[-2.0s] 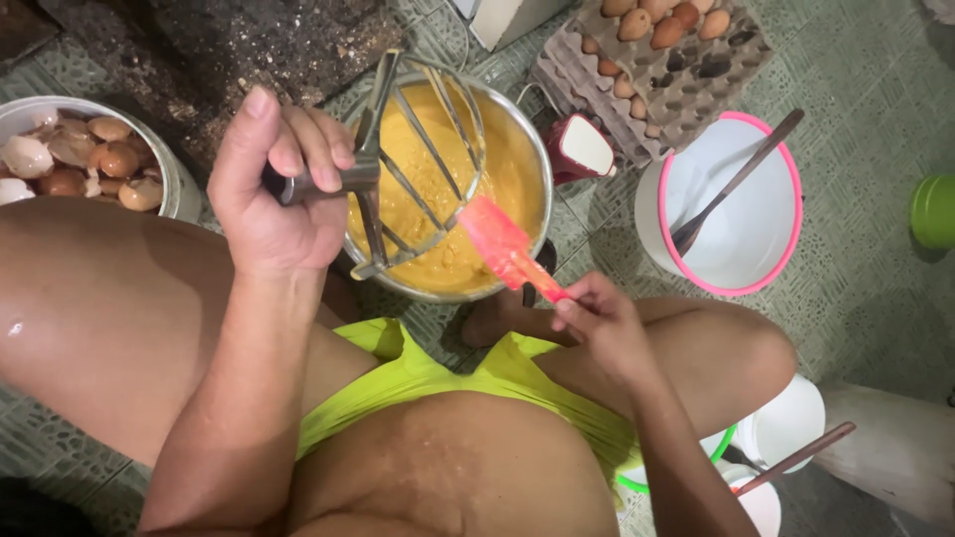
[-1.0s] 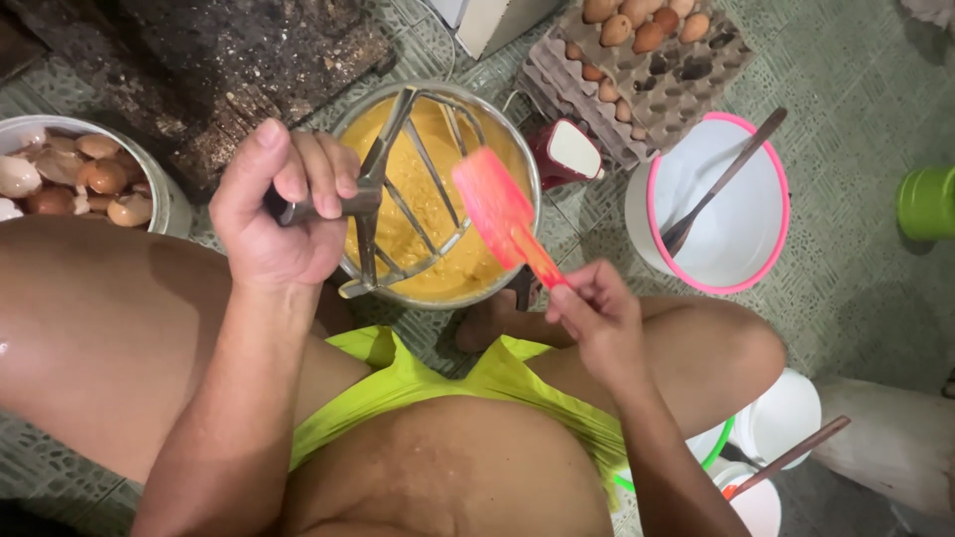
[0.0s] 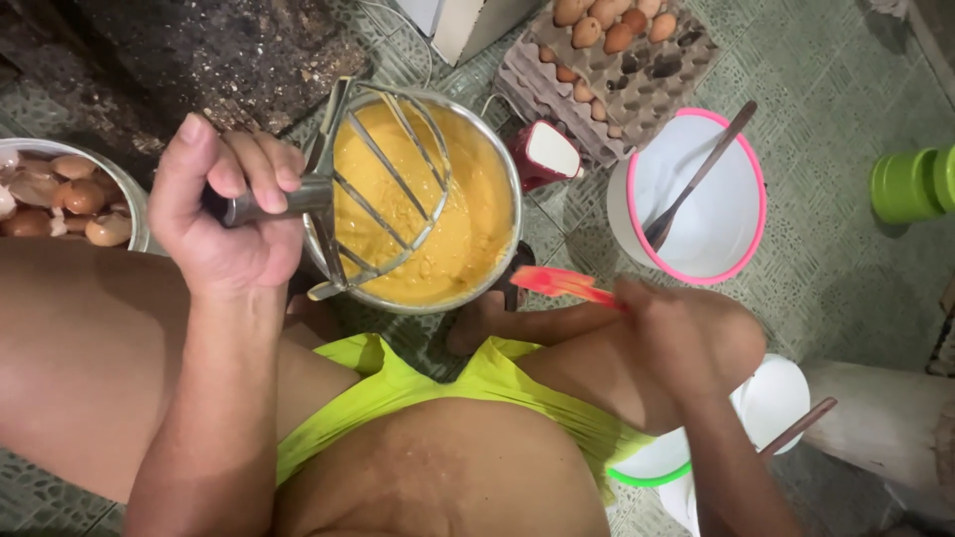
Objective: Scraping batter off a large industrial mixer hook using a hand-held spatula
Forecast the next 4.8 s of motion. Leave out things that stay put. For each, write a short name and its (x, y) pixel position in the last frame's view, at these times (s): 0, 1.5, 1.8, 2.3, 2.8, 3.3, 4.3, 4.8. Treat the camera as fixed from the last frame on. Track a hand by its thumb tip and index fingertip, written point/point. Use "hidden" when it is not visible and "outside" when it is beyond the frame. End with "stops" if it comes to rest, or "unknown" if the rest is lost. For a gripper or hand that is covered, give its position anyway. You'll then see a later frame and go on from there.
metal mixer paddle: (355, 194) (358, 194) (375, 204) (381, 212) (377, 165) (396, 148) (362, 144) (367, 155)
red-orange spatula: (567, 285) (504, 245) (513, 216) (522, 190) (512, 269) (569, 252) (516, 242) (569, 200)
left hand: (191, 132)/(216, 193) (194, 142)/(220, 207) (218, 154)/(237, 228) (226, 171)/(241, 231) (251, 110)/(252, 102) outside/(231, 22) outside/(166, 27) outside/(203, 34)
right hand: (632, 296)/(633, 302) (545, 290)/(545, 290) (553, 258)/(550, 258) (583, 250)/(583, 248) (547, 308)/(540, 290) (598, 324)/(604, 317) (547, 303)/(551, 305) (587, 274)/(591, 275)

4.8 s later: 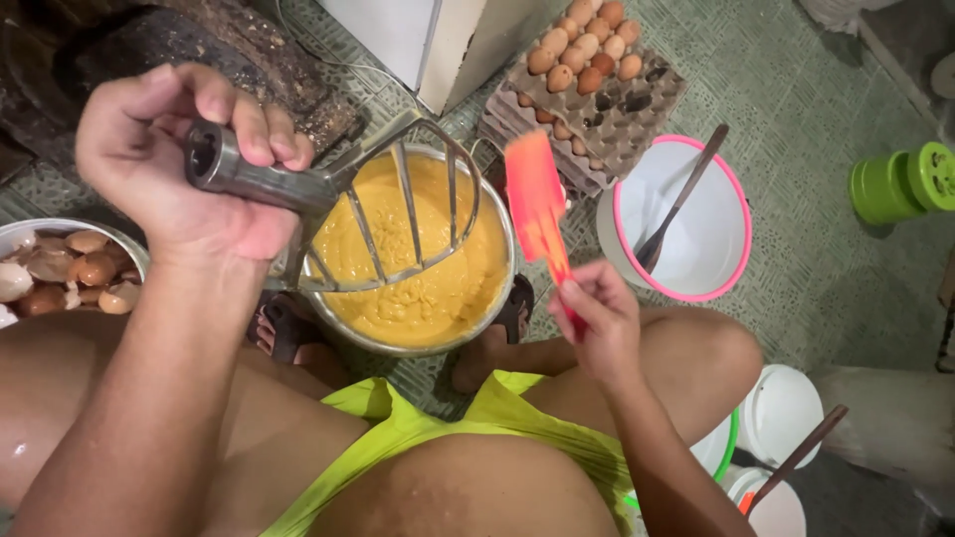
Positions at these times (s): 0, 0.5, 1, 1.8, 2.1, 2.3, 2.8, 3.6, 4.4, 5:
metal mixer paddle: (346, 197) (349, 199) (353, 205) (322, 197) (365, 252) (406, 293) (420, 276) (424, 267) (450, 255) (450, 253)
red-orange spatula: (543, 221) (530, 200) (506, 234) (545, 302) (562, 286) (500, 290) (476, 384) (471, 367) (519, 284) (472, 304)
left hand: (153, 78)/(200, 114) (193, 83)/(233, 118) (235, 107)/(260, 136) (125, 77)/(200, 124) (214, 163)/(282, 221) (317, 276)/(314, 311) (343, 289)/(339, 313) (358, 291)/(347, 300) (389, 300)/(335, 325) (361, 306)/(327, 320)
right hand: (570, 287)/(574, 287) (561, 278)/(564, 274) (545, 292)/(550, 298) (626, 325)/(600, 310) (626, 322)/(624, 318) (568, 314)/(565, 311) (561, 387)/(556, 387) (546, 382)/(548, 385) (603, 322)/(580, 302) (537, 336)/(532, 334)

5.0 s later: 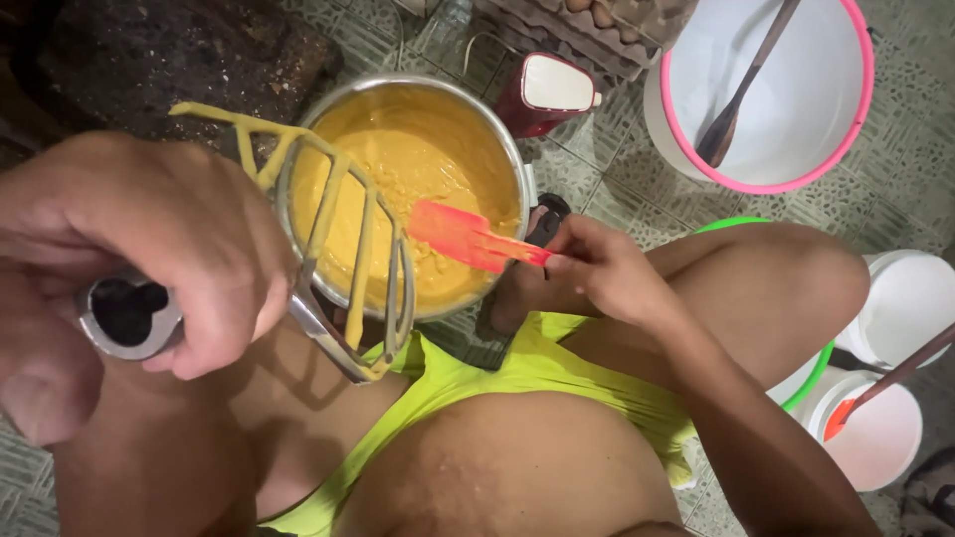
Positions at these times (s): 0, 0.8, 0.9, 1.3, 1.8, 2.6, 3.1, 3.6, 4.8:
metal mixer paddle: (310, 254) (321, 259) (324, 258) (315, 242) (319, 261) (295, 270) (291, 262) (327, 303) (338, 287)
red-orange spatula: (477, 242) (459, 233) (457, 246) (514, 212) (512, 223) (472, 326) (444, 343) (471, 246) (435, 243)
left hand: (51, 436)/(157, 382) (118, 418)/(173, 386) (141, 392)/(184, 376) (173, 338)/(192, 346) (121, 410)/(174, 394) (86, 393)/(137, 385) (99, 374)/(145, 368) unknown
right hand: (557, 266)/(551, 264) (529, 229)/(528, 212) (521, 265)/(518, 221) (602, 229)/(581, 209) (605, 247)/(596, 236) (573, 317)/(569, 321) (544, 343)/(536, 342) (528, 251)/(530, 241) (526, 260)/(524, 257)

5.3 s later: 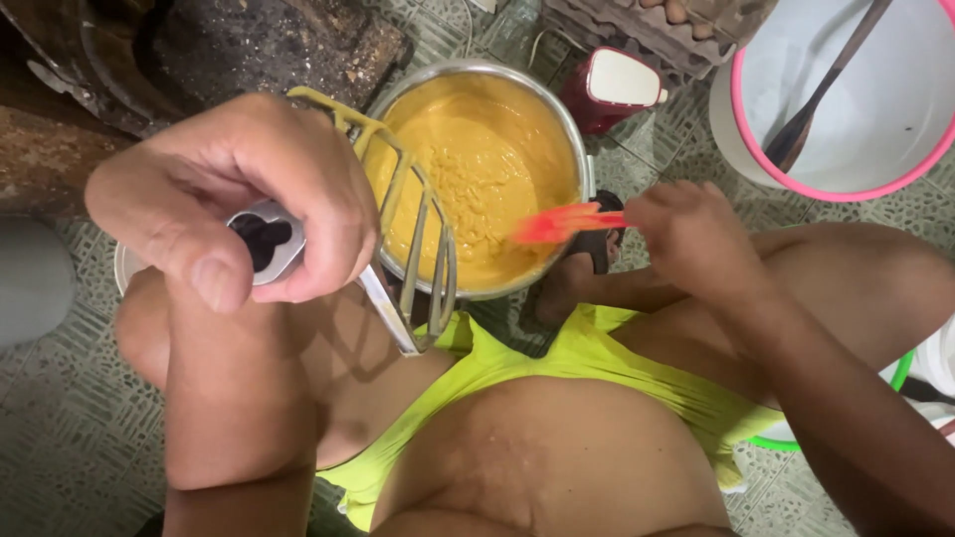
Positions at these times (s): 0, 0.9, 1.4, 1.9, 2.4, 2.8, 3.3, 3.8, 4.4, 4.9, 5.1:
metal mixer paddle: (380, 231) (392, 228) (396, 250) (402, 228) (375, 221) (398, 231) (391, 230) (409, 222) (414, 234) (435, 252) (432, 251)
red-orange spatula: (567, 224) (504, 280) (533, 313) (507, 298) (590, 233) (549, 255) (538, 211) (616, 204) (515, 233) (497, 205) (469, 243)
left hand: (229, 293)/(271, 305) (285, 259)/(297, 275) (334, 193)/(359, 240) (356, 137)/(403, 221) (61, 185)/(266, 273) unknown
right hand: (655, 237)/(639, 223) (600, 314)/(595, 307) (640, 360)/(631, 360) (605, 365)/(601, 365) (635, 332)/(637, 255) (650, 297)/(633, 282) (607, 251)/(610, 244) (688, 248)/(684, 241) (591, 272)/(592, 268) (565, 228)/(565, 219) (536, 240)/(536, 233)

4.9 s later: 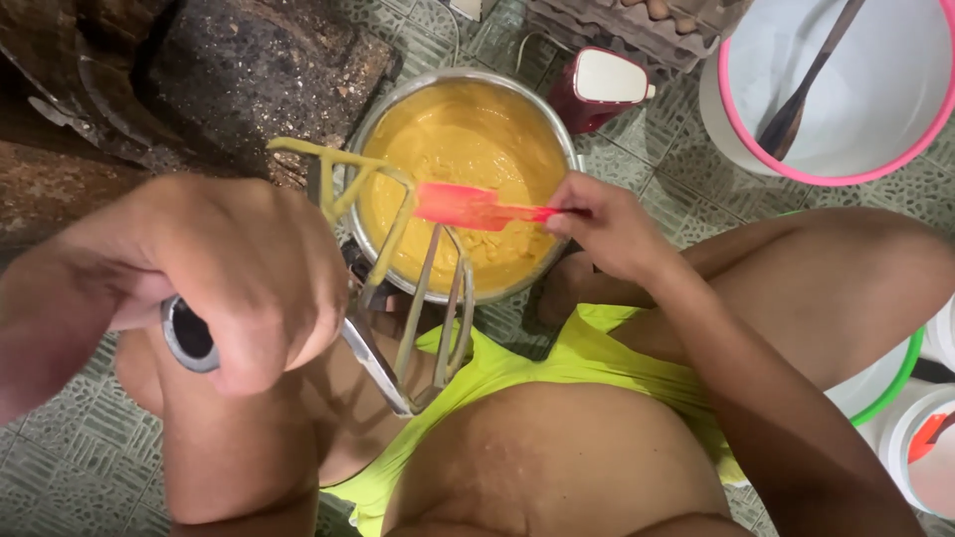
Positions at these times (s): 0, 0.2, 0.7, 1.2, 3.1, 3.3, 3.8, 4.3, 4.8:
metal mixer paddle: (373, 280) (372, 280) (336, 268) (368, 290) hidden (334, 287) (332, 287) (364, 291) (366, 291)
red-orange spatula: (485, 210) (459, 251) (591, 210) (476, 258) (381, 165) (507, 123) (638, 167) (449, 196) (469, 178)
right hand: (555, 227)/(554, 219) (525, 243)/(525, 236) (671, 220)/(656, 206) (590, 288)/(588, 279) (505, 197)/(504, 192) (584, 162)/(590, 149) (730, 187)/(721, 177) (537, 210)/(538, 190) (547, 190)/(549, 169)

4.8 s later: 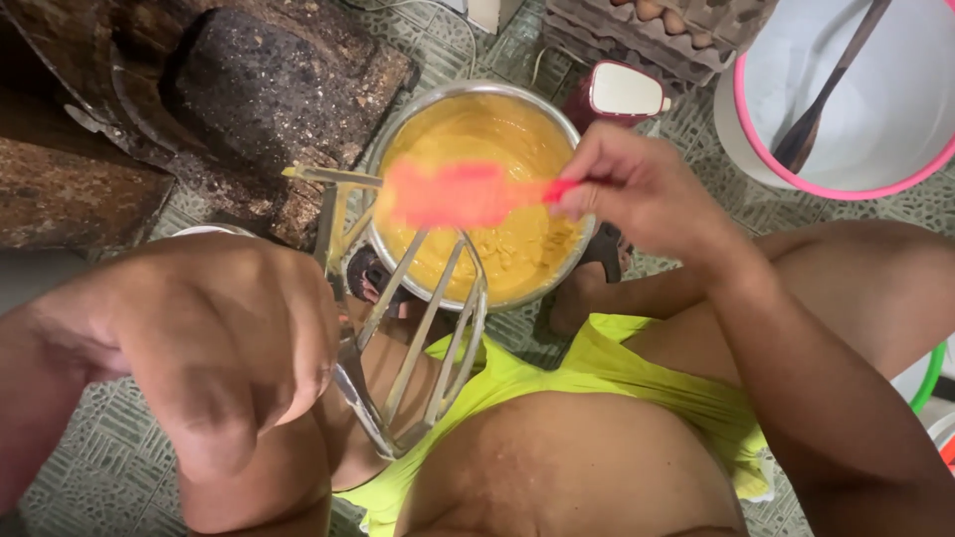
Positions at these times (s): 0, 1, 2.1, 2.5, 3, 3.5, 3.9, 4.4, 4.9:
metal mixer paddle: (370, 313) (339, 316) (373, 318) (373, 309) (339, 305) (374, 306) (368, 302) (361, 303) (340, 296)
red-orange spatula: (477, 195) (684, 196) (519, 189) (544, 98) (692, 198) (481, 235) (572, 190) (524, 168) (677, 202)
right hand: (554, 207)/(556, 186) (788, 204)/(777, 197) (602, 215)/(594, 207) (648, 148)/(654, 132) (766, 214)/(771, 207) (584, 250)/(570, 236) (645, 227)/(652, 213) (619, 204)/(625, 196) (748, 219)/(752, 211)

